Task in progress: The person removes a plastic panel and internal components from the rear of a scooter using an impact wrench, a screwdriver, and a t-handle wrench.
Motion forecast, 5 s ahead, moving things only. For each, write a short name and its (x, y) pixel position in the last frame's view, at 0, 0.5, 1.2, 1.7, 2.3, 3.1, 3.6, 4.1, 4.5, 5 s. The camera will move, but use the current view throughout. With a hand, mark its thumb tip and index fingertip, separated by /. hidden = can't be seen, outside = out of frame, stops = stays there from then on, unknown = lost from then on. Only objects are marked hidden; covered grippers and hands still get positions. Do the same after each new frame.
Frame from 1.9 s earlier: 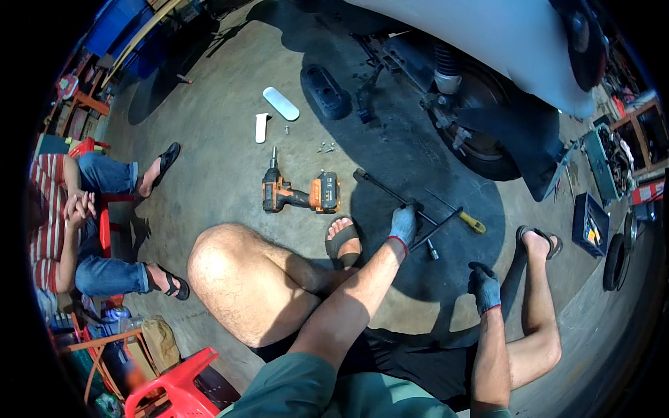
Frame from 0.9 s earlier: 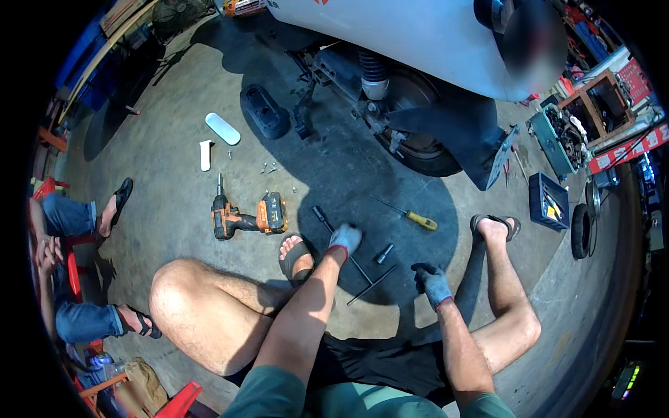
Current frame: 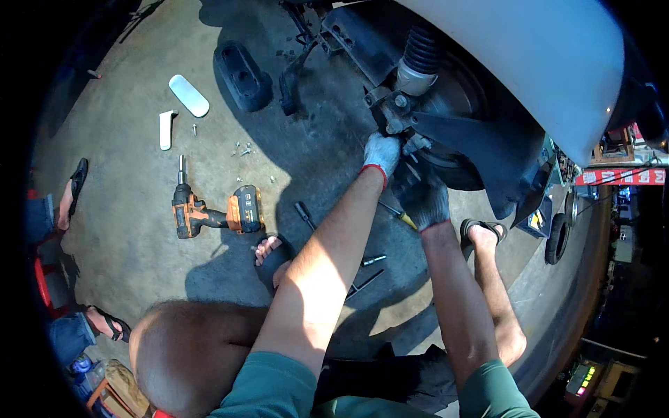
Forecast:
left hand: (399, 132)/(401, 134) (393, 134)/(399, 134) (405, 145)/(404, 148) (373, 141)/(365, 140) (385, 154)/(378, 150) (387, 152)/(383, 147) (387, 153)/(383, 152) stops
right hand: (427, 162)/(412, 154) (414, 140)/(401, 132) (424, 163)/(417, 160) (426, 156)/(418, 156) (418, 150)/(392, 143) (409, 142)/(386, 136) (406, 142)/(393, 137) (427, 158)/(409, 144) (419, 150)/(390, 141) (416, 150)/(392, 143)

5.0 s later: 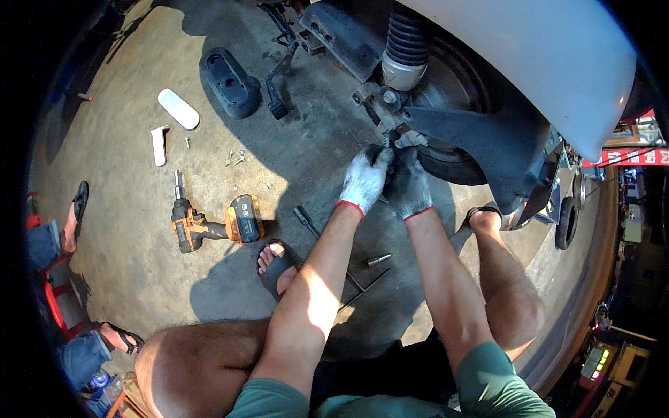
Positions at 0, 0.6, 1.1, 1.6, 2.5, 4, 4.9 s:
left hand: (388, 151)/(386, 151) (390, 151)/(389, 155) (383, 151)/(381, 151) (391, 150)/(391, 149) (399, 160)/(404, 156) (407, 162)/(407, 164) (415, 192)/(418, 198)
right hand: (416, 145)/(390, 139) (409, 146)/(392, 139) (414, 140)/(398, 134) (423, 160)/(408, 152) (414, 160)/(417, 147) (418, 180)/(417, 172) (410, 174)/(401, 177)

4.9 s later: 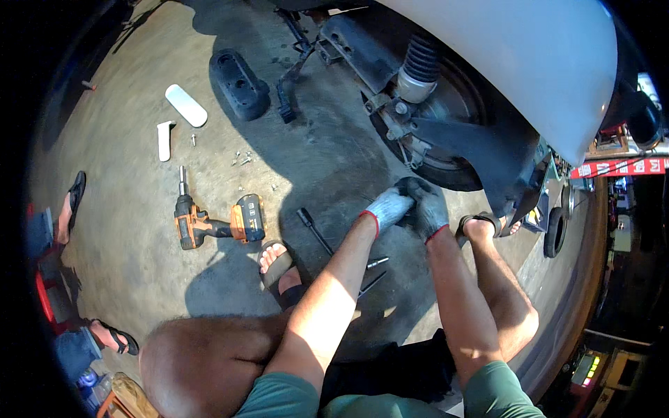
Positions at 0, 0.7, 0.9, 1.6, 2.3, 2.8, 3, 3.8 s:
brake cable with threaded rod end: hidden (365, 109) (365, 106) (364, 100) (361, 93) (364, 93) (368, 99) (367, 93)
dark coil spring: hidden hidden hidden hidden hidden hidden (373, 185) (377, 169)
left hand: (414, 197)/(417, 204) (364, 107)/(370, 106) (372, 101)/(375, 99) (372, 96)/(378, 95) (368, 90)/(377, 89) stops
right hand: (410, 181)/(402, 183) (392, 219)/(389, 220) (384, 220)/(381, 220) (384, 223)/(382, 222) (377, 217)/(378, 216) (389, 200)/(392, 203) (391, 155)/(385, 156) (400, 136)/(387, 132)

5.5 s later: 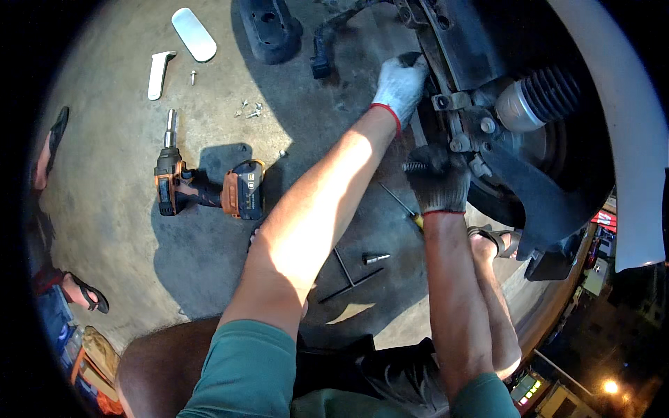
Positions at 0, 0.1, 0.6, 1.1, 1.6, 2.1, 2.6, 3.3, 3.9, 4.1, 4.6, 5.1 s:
brake cable with threaded rod end: (424, 84) (420, 81) (383, 108) (401, 126) (388, 109) (394, 108) (398, 109) (407, 113) (401, 112) (399, 112) (407, 114) (399, 112)
dark coil spring: (415, 166) (408, 163) (339, 228) (424, 216) (406, 207) (417, 180) (414, 216) (402, 190) (416, 177) (421, 192) (412, 195) (397, 188)
left hand: (427, 59)/(435, 64) (422, 52)/(427, 58) (399, 65)/(403, 68) (387, 79)/(395, 88) (374, 79)/(377, 89) (377, 83)/(382, 92) (379, 85)/(385, 94) (385, 85)/(391, 93) (382, 88)/(385, 96) (383, 87)/(388, 96) (390, 93)/(397, 101) (382, 89)/(387, 98)
right hand: (452, 139)/(448, 152) (448, 138)/(446, 156) (365, 174)/(357, 184) (466, 178)/(452, 198) (446, 164)/(432, 190) (455, 148)/(448, 154) (450, 181)/(436, 190) (453, 153)/(434, 173) (454, 149)/(449, 162) (461, 163)/(455, 177) (463, 166)/(447, 182) (448, 153)/(430, 168)

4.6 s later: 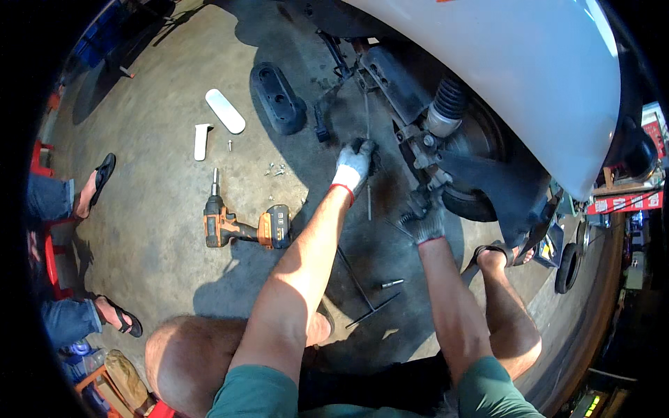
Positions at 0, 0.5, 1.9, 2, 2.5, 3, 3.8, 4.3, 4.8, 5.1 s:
brake cable with threaded rod end: (369, 149) (362, 149) (381, 141) (383, 142) (369, 152) (390, 162) stops
dark coil spring: (406, 218) (393, 215) (400, 193) (400, 194) (389, 210) (412, 226) hidden hidden hidden hidden
left hand: (371, 144)/(378, 148) (364, 142)/(370, 148) (388, 154)/(389, 151) (388, 156)/(388, 153) (377, 169)/(376, 168) (398, 171)/(406, 173) (310, 182)/(306, 181) (299, 174)/(292, 170) (387, 205)/(378, 199) (386, 202)/(378, 193)
right hand: (441, 185)/(430, 201) (428, 179)/(415, 194) (384, 185)/(382, 180) (386, 186)/(384, 180) (374, 205)/(372, 211) (397, 222)/(396, 227) (333, 201)/(341, 191) (317, 195)/(325, 178) (393, 295)/(395, 288) (389, 296)/(388, 288)

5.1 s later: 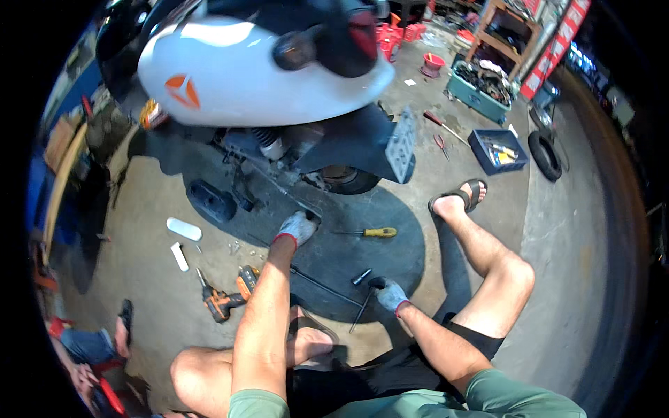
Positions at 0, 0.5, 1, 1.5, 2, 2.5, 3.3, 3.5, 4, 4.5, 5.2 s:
orange and black impact wrench: (230, 299) (230, 299) (214, 292) (233, 296) (234, 299) (234, 297) (231, 296) (231, 295) (232, 301) (236, 313) (236, 306)
yellow-handled screwdriver: (365, 232) (365, 232) (365, 232) (365, 232) (365, 232) (365, 232) (354, 252) (331, 280) (327, 285) stops
metal socket: (362, 276) (362, 276) (362, 276) (362, 276) (362, 276) (366, 271) (372, 285) (374, 289) (377, 298) (380, 312) (371, 305)
left hand: (314, 220)/(308, 218) (173, 225)/(174, 231) (229, 293)/(223, 294) (252, 310)/(246, 310) (252, 312)/(245, 309) (248, 313)/(241, 308) (251, 312)/(241, 302) (244, 301)/(234, 291) (214, 288)/(206, 291) (213, 304)/(215, 305) (197, 295)/(196, 302)
right hand: (373, 288)/(371, 283) (368, 275)/(366, 270) (391, 290)/(389, 286) (345, 319)/(345, 308) (357, 310)/(356, 303) (367, 289)/(362, 278) (373, 259)/(373, 254) (351, 293)/(354, 282) (379, 303)/(378, 297) (381, 317)/(384, 312) (369, 309)/(370, 304)

